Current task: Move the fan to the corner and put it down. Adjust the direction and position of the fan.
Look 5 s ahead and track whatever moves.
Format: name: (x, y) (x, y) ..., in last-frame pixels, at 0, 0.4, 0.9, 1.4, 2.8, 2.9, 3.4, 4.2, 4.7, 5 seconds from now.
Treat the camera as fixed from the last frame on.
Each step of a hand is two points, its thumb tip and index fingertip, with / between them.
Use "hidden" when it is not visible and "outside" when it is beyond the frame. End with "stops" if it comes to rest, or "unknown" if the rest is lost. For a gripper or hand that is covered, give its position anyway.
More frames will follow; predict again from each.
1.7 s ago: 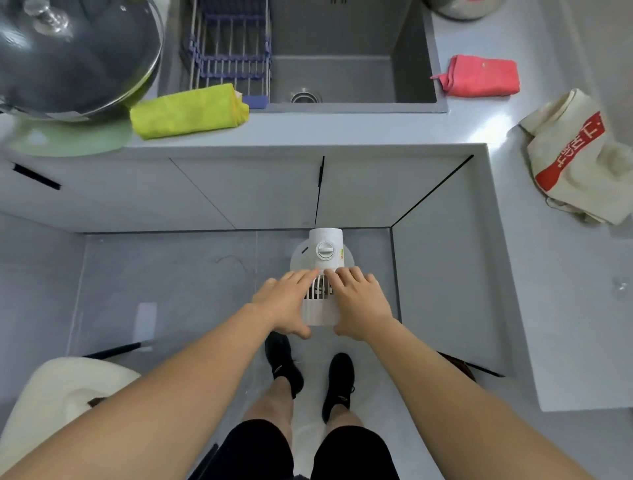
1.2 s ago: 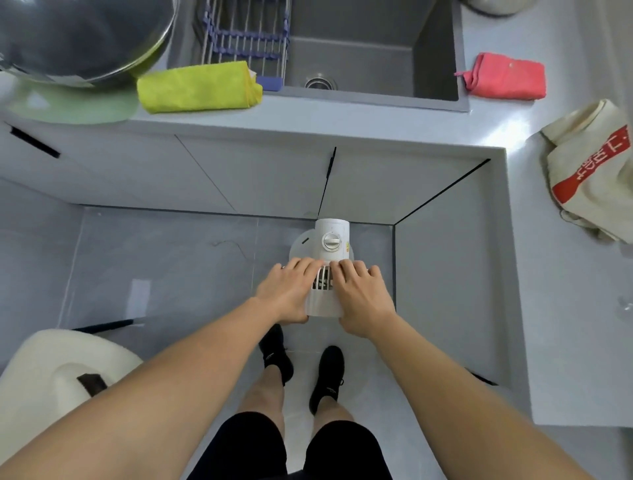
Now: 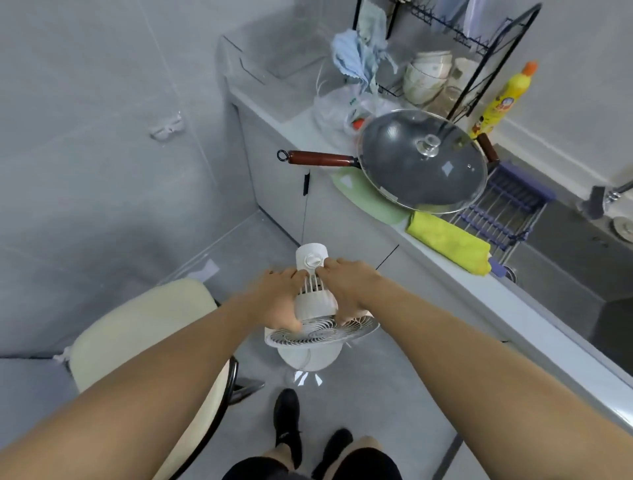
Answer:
white pedestal fan: (315, 312) (270, 255) (234, 203) (217, 173) (225, 171) (225, 171) (241, 177) (242, 177) (235, 187) (235, 187)
left hand: (302, 327)/(305, 280) (262, 271)/(253, 229) (229, 214)/(206, 180) (212, 184)/(195, 156) (233, 197)/(215, 173) (233, 195)/(216, 174) (216, 164)/(210, 161) (226, 163)/(221, 159) (219, 166)/(221, 171) (218, 164)/(224, 168)
right hand: (339, 326)/(325, 279) (292, 261)/(269, 224) (253, 197)/(221, 176) (238, 171)/(210, 153) (253, 174)/(235, 159) (254, 175)/(236, 161) (246, 161)/(236, 157) (239, 146)/(244, 152) (230, 172)/(238, 170) (224, 172)/(233, 164)

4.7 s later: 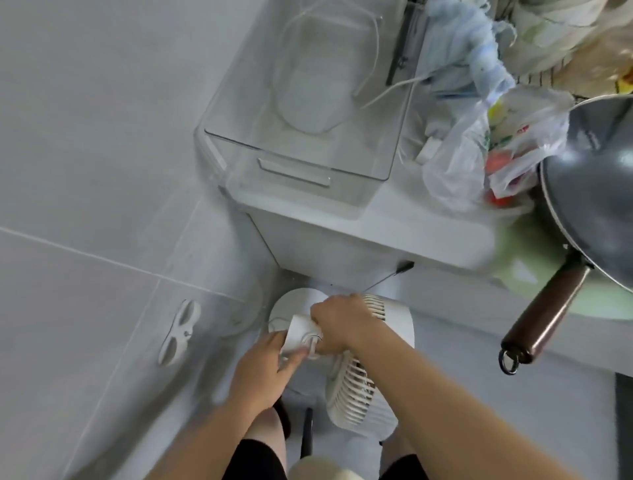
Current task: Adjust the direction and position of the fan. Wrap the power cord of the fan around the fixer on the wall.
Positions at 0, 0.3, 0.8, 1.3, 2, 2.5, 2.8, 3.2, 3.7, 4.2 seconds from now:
white pedestal fan: (348, 364) (347, 363) (339, 398) outside (328, 411) (327, 402) (324, 401) (319, 416) (319, 411) (313, 363)
white fan power cord: hidden hidden hidden (275, 402) (275, 402) (277, 337) (267, 357) (245, 407) (241, 430) (249, 348)
left hand: (304, 344)/(296, 333) (297, 338)/(296, 324) (300, 353)/(299, 346) (269, 403)/(268, 389) (273, 341)/(270, 316) (281, 335)/(276, 346) (262, 347)/(248, 354) (224, 372)/(217, 380) (221, 362)/(218, 380) (222, 299)/(219, 320)
right hand: (320, 339)/(323, 319) (315, 346)/(309, 314) (316, 349)/(314, 320) (287, 426)/(286, 408) (298, 368)/(285, 326) (299, 362)/(286, 320) (293, 362)/(281, 318) (285, 374)/(276, 333) (284, 370)/(275, 332) (269, 347)/(267, 302)

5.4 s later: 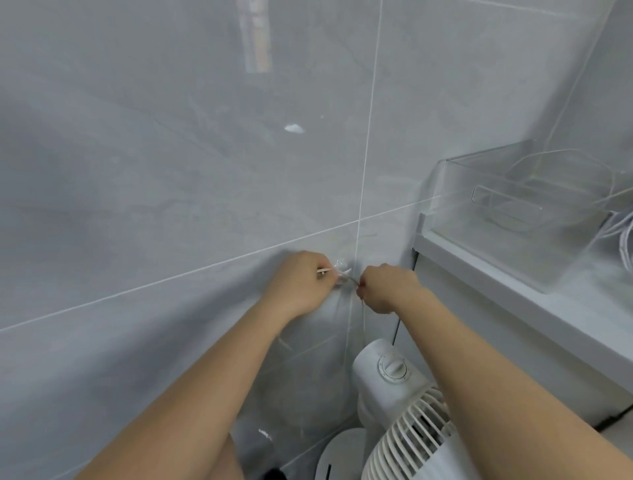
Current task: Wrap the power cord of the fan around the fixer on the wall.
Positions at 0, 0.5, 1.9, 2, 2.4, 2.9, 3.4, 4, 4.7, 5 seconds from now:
white fan power cord: (348, 278) (349, 265) (334, 306) (332, 310) (334, 307) (334, 305) (344, 308) (346, 290) (351, 278) (350, 276)
left hand: (332, 271)/(328, 283) (336, 251)/(336, 253) (311, 309)/(311, 302) (319, 309)/(322, 304) (329, 309)/(330, 314) (337, 312)/(343, 324) (339, 310)/(344, 299) (335, 314)/(339, 295) (333, 313)/(336, 306) (334, 314)/(338, 305)
right hand: (365, 285)/(369, 290) (358, 274)/(360, 277) (347, 299)/(343, 311) (346, 301)/(340, 312) (364, 300)/(359, 308) (334, 306)/(334, 309) (338, 298)/(346, 310) (346, 286)/(356, 307) (355, 264)/(356, 272) (336, 268)/(362, 272)

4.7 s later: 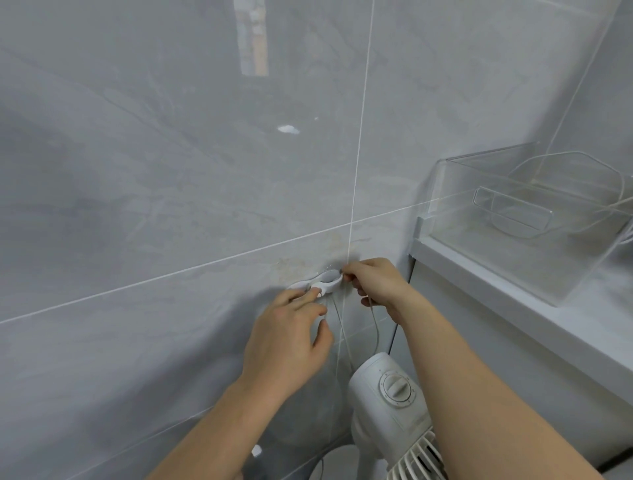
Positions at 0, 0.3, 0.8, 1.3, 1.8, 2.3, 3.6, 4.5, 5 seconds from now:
white fan power cord: (341, 287) (340, 285) (332, 297) (317, 311) (309, 310) (302, 284) (338, 313) (343, 298) (334, 303)
left hand: (320, 326)/(324, 318) (321, 327)/(326, 317) (326, 321)/(331, 308) (322, 336)/(321, 309) (312, 327)/(297, 321) (295, 320)/(296, 300) (327, 328)/(330, 315) (333, 346)/(326, 301) (351, 347)/(352, 313)
right hand: (347, 271)/(347, 279) (325, 275)/(353, 280) (322, 272)/(333, 283) (309, 275)/(318, 284) (309, 278)/(312, 285) (315, 272)/(317, 284) (331, 303)/(339, 319) (344, 265)/(347, 280) (325, 274)/(329, 288)

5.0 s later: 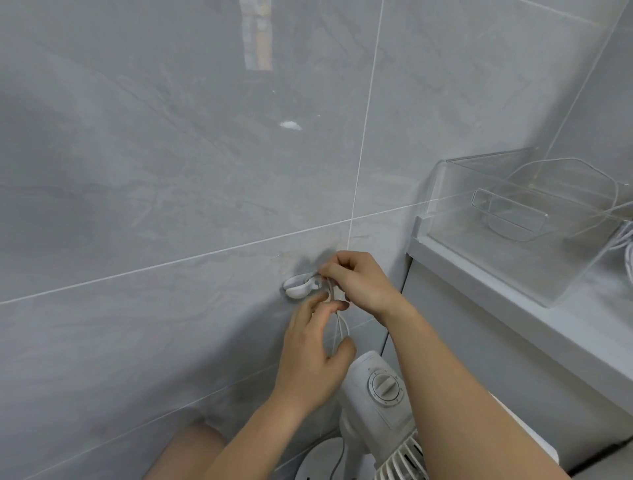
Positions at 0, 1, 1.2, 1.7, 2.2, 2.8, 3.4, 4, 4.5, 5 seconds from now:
white fan power cord: (332, 297) (315, 309) (312, 319) (326, 324) (339, 309) (336, 293) (337, 286) (323, 286) (303, 270) (309, 267)
left hand: (348, 340)/(349, 307) (303, 334)/(295, 308) (316, 341)/(311, 310) (325, 333)/(325, 308) (336, 318)/(342, 298) (320, 341)/(317, 286) (320, 338)/(320, 287) (347, 338)/(346, 294) (299, 300)/(300, 276) (318, 275)/(314, 253)
right hand: (324, 268)/(328, 282) (322, 308)/(325, 317) (319, 308)/(319, 318) (324, 323)/(325, 337) (338, 301)/(344, 321) (341, 286)/(354, 308) (344, 256)/(343, 278) (322, 256)/(322, 280) (316, 271)/(313, 275) (312, 272)/(327, 275)

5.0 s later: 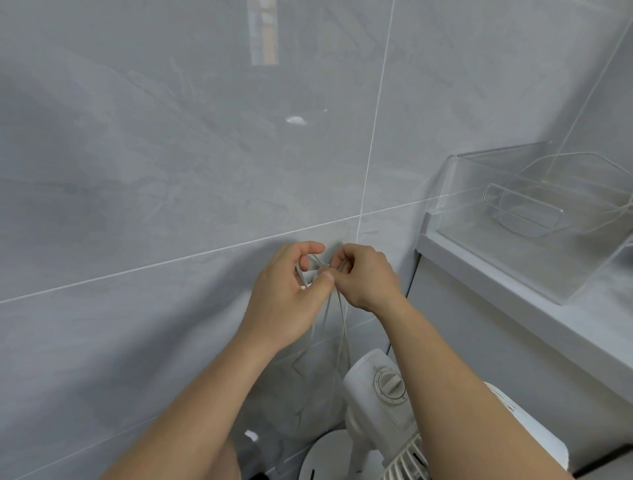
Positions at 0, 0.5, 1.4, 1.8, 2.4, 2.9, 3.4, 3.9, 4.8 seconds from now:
white fan power cord: (318, 263) (306, 272) (323, 310) (328, 319) (343, 304) (347, 286) (345, 274) (336, 281) (314, 272)
left hand: (328, 271)/(323, 250) (299, 312)/(295, 293) (337, 335)/(336, 319) (341, 349)/(342, 327) (339, 327)/(331, 313) (333, 337)/(315, 344) (341, 333)/(315, 343) (346, 327)/(330, 293) (301, 308)/(304, 290)
right hand: (321, 268)/(336, 272) (330, 273)/(342, 282) (323, 301)/(330, 320) (323, 304)/(330, 322) (349, 310)/(347, 322) (353, 270)/(361, 286) (345, 262)/(357, 273) (343, 263)/(337, 279) (332, 274)/(327, 280)

